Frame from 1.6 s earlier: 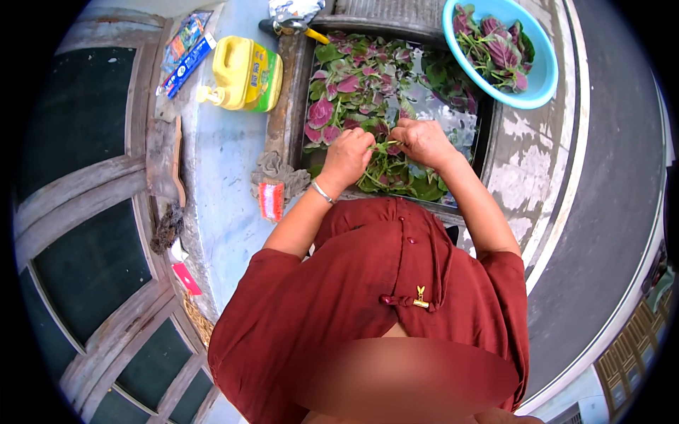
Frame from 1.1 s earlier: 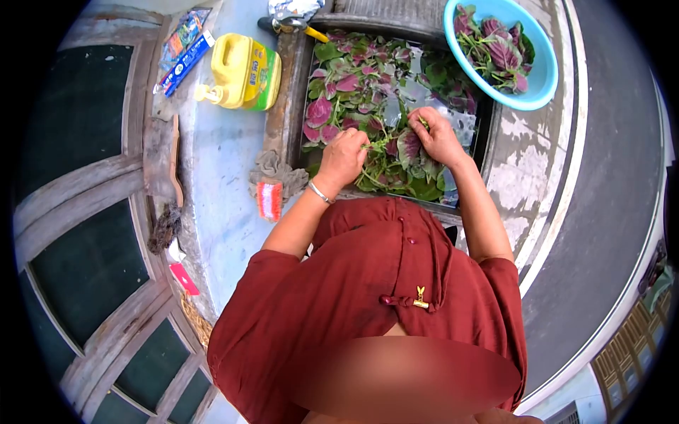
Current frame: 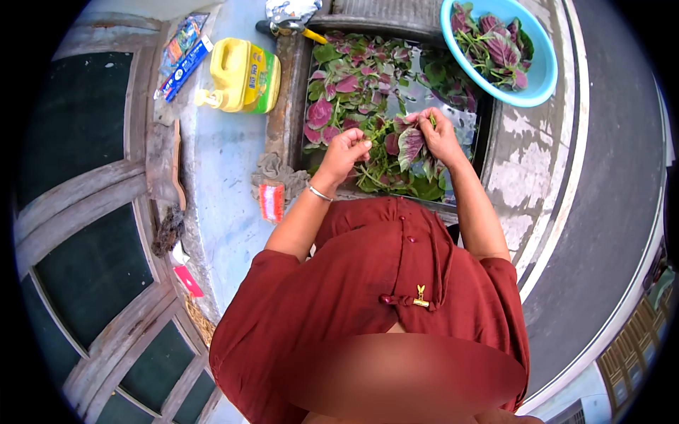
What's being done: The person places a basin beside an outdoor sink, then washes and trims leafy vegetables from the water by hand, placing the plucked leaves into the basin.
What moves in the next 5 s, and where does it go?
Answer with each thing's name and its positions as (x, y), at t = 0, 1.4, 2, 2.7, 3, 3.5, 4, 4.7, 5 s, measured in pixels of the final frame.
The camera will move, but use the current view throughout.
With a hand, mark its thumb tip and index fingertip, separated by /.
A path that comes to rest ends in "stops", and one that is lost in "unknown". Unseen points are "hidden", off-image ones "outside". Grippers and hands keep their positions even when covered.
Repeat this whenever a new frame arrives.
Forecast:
purple-green amaranth sprig with broad leaves: (412, 143) (400, 154) (444, 94) (492, 48) (485, 46) (485, 46) hidden hidden hidden
small bunch of amaranth leaves: hidden hidden hidden hidden hidden (394, 142) (421, 137) (437, 155) (433, 142)
left hand: (368, 141)/(368, 140) (368, 139)/(372, 139) (379, 146)/(377, 131) (364, 167)/(367, 160) (353, 170)/(355, 168) (337, 161)/(341, 160) (335, 159)/(338, 159) (369, 135)/(375, 124) (363, 118)/(362, 117)
right hand: (420, 116)/(420, 119) (399, 122)/(395, 123) (460, 68)/(460, 71) (487, 48)/(489, 35) (504, 31)/(487, 21) (392, 135)/(393, 110) (419, 138)/(421, 131) (438, 147)/(437, 146) (431, 139)/(436, 124)

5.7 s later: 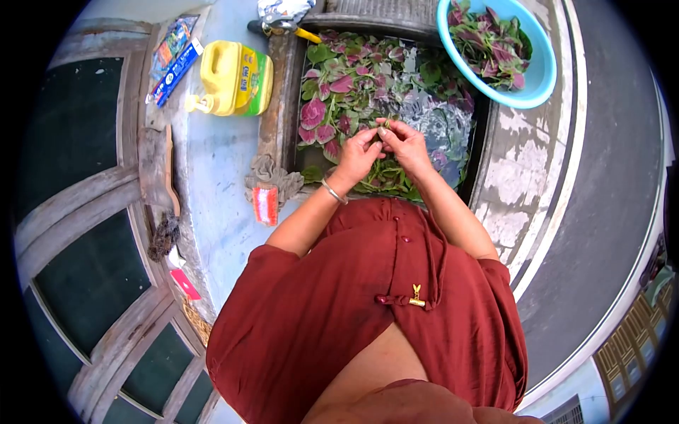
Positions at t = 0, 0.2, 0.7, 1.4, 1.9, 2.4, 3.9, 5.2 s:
small bunch of amaranth leaves: (383, 131) (393, 126) (421, 147) (429, 154) (435, 157) (418, 154) (426, 146) (430, 129)
thin green amaranth sprig: hidden hidden hidden hidden hidden (370, 160) (398, 141) (390, 141)
left hand: (380, 143)/(383, 127) (377, 144)/(379, 129) (354, 150)/(357, 139) (392, 147)/(384, 145) (370, 142)/(372, 140) (363, 155)/(365, 153) (401, 145)/(402, 136) (383, 127)/(385, 128)
right hand: (382, 131)/(378, 123) (393, 127)/(386, 122) (425, 135)/(417, 139) (438, 136)/(428, 143) (438, 142)/(435, 155) (412, 152)/(419, 143) (421, 147)/(415, 140) (417, 116)/(416, 130)

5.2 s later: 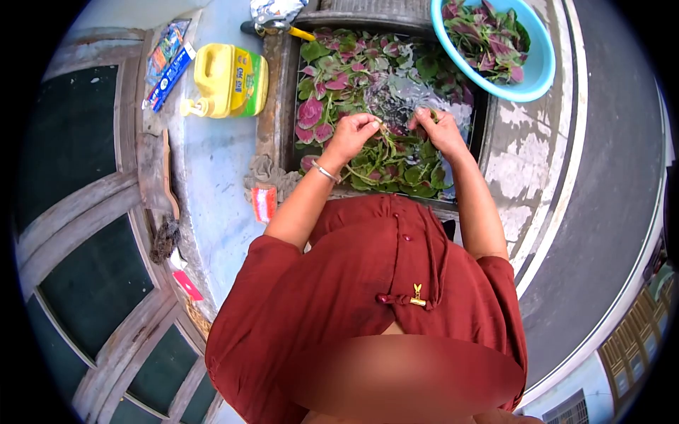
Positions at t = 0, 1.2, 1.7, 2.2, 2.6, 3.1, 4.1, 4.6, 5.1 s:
small bunch of amaranth leaves: (426, 125) (410, 122) (414, 142) (406, 143) (428, 115) (492, 19) hidden hidden hidden
left hand: (378, 124)/(382, 125) (382, 127)/(378, 125) (368, 129)/(368, 125) (371, 127)/(370, 123) (371, 125)/(367, 122) (373, 146)/(372, 143) (380, 165)/(390, 149) (339, 131)/(337, 130) (336, 131)/(337, 131)
right hand: (413, 112)/(413, 126) (402, 114)/(400, 120) (398, 143)/(389, 141) (392, 142)/(389, 139) (415, 110)/(413, 111) (480, 12)/(492, 1) (423, 77)/(417, 71) (409, 150)/(403, 151) (395, 144)/(389, 143)

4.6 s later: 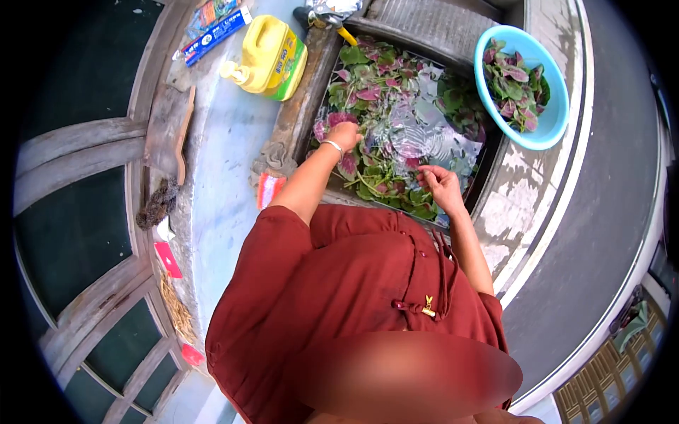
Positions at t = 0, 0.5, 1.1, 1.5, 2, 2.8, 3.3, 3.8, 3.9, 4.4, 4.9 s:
long-stemmed amaranth sprig with purple leaves: (355, 143) (369, 152) (409, 138) (405, 162) (406, 159) (401, 149) (415, 141) (405, 138) (403, 139) (405, 146) (400, 159)
left hand: (358, 138)/(355, 136) (361, 137)/(362, 138) (397, 151)/(404, 136) (404, 145)/(410, 140) (398, 130)/(397, 133) (395, 127)/(390, 130) (402, 131)/(397, 132) (385, 120)/(383, 124) (386, 121)/(385, 125) (386, 129)/(385, 131) (389, 138)/(390, 140)
right hand: (425, 171)/(419, 170) (414, 162)/(408, 160) (405, 152)/(412, 144) (410, 156)/(412, 152) (438, 140)/(431, 143) (408, 151)/(412, 147) (428, 140)/(427, 146) (420, 148)/(423, 144) (415, 149)/(420, 147) (459, 132)/(452, 140) (410, 166)/(406, 161)

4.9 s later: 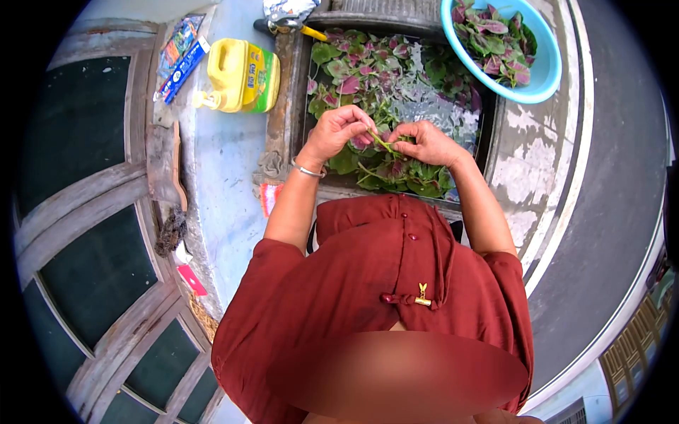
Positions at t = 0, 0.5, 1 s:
left hand: (365, 124)/(367, 126) (380, 128)/(381, 125) (363, 116)/(367, 113)
right hand: (395, 147)/(392, 143) (394, 140)/(397, 139) (410, 124)/(408, 127)

